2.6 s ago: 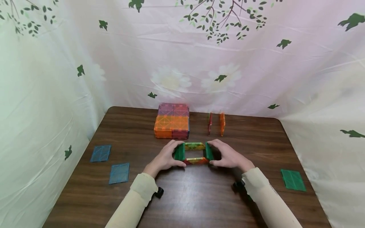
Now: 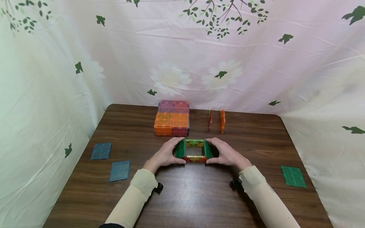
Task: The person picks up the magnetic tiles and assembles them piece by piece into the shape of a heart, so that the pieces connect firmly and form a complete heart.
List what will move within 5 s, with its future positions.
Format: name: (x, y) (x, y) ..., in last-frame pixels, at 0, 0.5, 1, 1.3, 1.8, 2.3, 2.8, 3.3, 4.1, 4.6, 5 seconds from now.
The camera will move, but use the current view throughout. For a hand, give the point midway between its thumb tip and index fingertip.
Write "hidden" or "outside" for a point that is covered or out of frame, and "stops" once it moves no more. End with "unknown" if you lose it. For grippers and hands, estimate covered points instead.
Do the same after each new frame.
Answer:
green square tile: (253, 190) (253, 190) (253, 190) (253, 190) (259, 185) (239, 162) (197, 149) stops
right hand: (208, 151) (209, 151) (216, 153) (242, 164) (262, 184) (243, 162) (200, 148) (197, 149) (204, 150) stops

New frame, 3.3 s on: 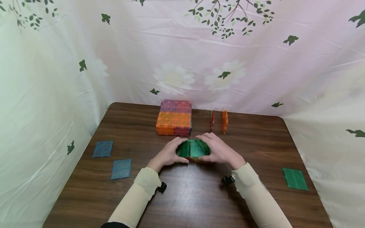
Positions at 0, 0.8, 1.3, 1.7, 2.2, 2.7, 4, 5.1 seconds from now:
green square tile: (183, 149) (184, 150) (184, 150) (183, 150) (183, 148) (182, 149) (163, 142) (162, 138)
green square tile: hidden (212, 150) (212, 150) (213, 151) (211, 151) (210, 150) (189, 142) (188, 139)
green square tile: (199, 148) (200, 149) (200, 149) (198, 150) (197, 150) (196, 154) (177, 148) (175, 145)
yellow-green trapezoid tile panel: hidden hidden hidden hidden hidden (196, 141) (176, 136) (174, 133)
left hand: (192, 151) (192, 152) (192, 152) (192, 152) (190, 149) (190, 149) (164, 139) (164, 130)
right hand: (199, 149) (206, 151) (206, 151) (208, 152) (208, 151) (209, 150) (193, 142) (191, 132)

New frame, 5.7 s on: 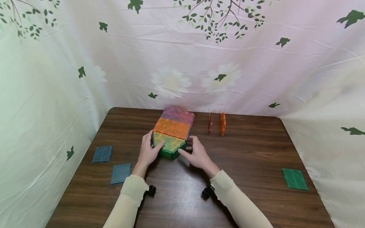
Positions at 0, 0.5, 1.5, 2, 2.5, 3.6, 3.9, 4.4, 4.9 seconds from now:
green square tile: (179, 151) (176, 154) (170, 152) (164, 145) (163, 138) (162, 134) stops
green square tile: (165, 154) (162, 155) (154, 146) (153, 133) (156, 125) (156, 122) stops
yellow-green trapezoid tile panel: (169, 142) (166, 143) (161, 138) (161, 129) (163, 122) stops
orange and purple tile box: (175, 123) (176, 126) (179, 127) (183, 127) (185, 126) stops
left hand: (160, 135) (163, 140) (159, 141) (156, 135) (157, 126) (151, 148) (138, 163) (132, 174) (127, 176)
right hand: (186, 144) (192, 133) (194, 131) (197, 138) (198, 139) (237, 141) (264, 149) (283, 162) (289, 170)

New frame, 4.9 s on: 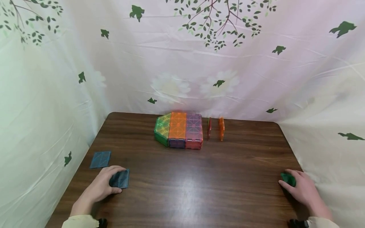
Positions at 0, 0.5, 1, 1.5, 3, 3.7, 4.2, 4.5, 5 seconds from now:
orange trapezoid tile panel: (222, 129) (222, 129) (222, 125) (229, 133) (192, 158) stops
blue square tile: (120, 179) (121, 178) (126, 176) (140, 174) (180, 162) (179, 162) (181, 162) (180, 163) (175, 164)
left hand: (126, 182) (125, 180) (130, 175) (145, 174) (185, 162) (184, 163) (186, 163) (186, 164) (182, 166)
right hand: (288, 175) (249, 144) (226, 128) (239, 135) (200, 160) (200, 159) (199, 158) (201, 158) (218, 133)

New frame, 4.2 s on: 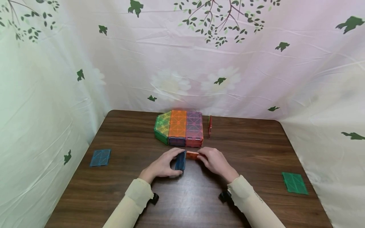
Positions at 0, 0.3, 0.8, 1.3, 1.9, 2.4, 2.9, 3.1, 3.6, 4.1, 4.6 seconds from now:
red and green trapezoid tile panel: (210, 126) (210, 126) (210, 126) (211, 122) (218, 125) (228, 145) (219, 165) (208, 168) (194, 171) stops
right hand: (200, 157) (201, 156) (218, 131) (215, 127) (227, 129) (241, 147) (232, 166) (221, 170) (205, 173) (201, 176) (207, 175)

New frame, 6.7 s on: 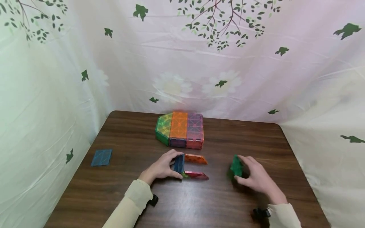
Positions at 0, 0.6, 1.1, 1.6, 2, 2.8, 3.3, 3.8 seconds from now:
green square tile: (237, 167) (209, 167) stops
blue square tile: (102, 158) (102, 158) (102, 158) (102, 158) (106, 152) (119, 153) (168, 154) (190, 162)
left hand: (186, 167) (186, 167) (187, 167) (169, 161) (110, 148) (122, 153) (174, 157) (196, 164)
right hand: (240, 168) (211, 170) (207, 170) stops

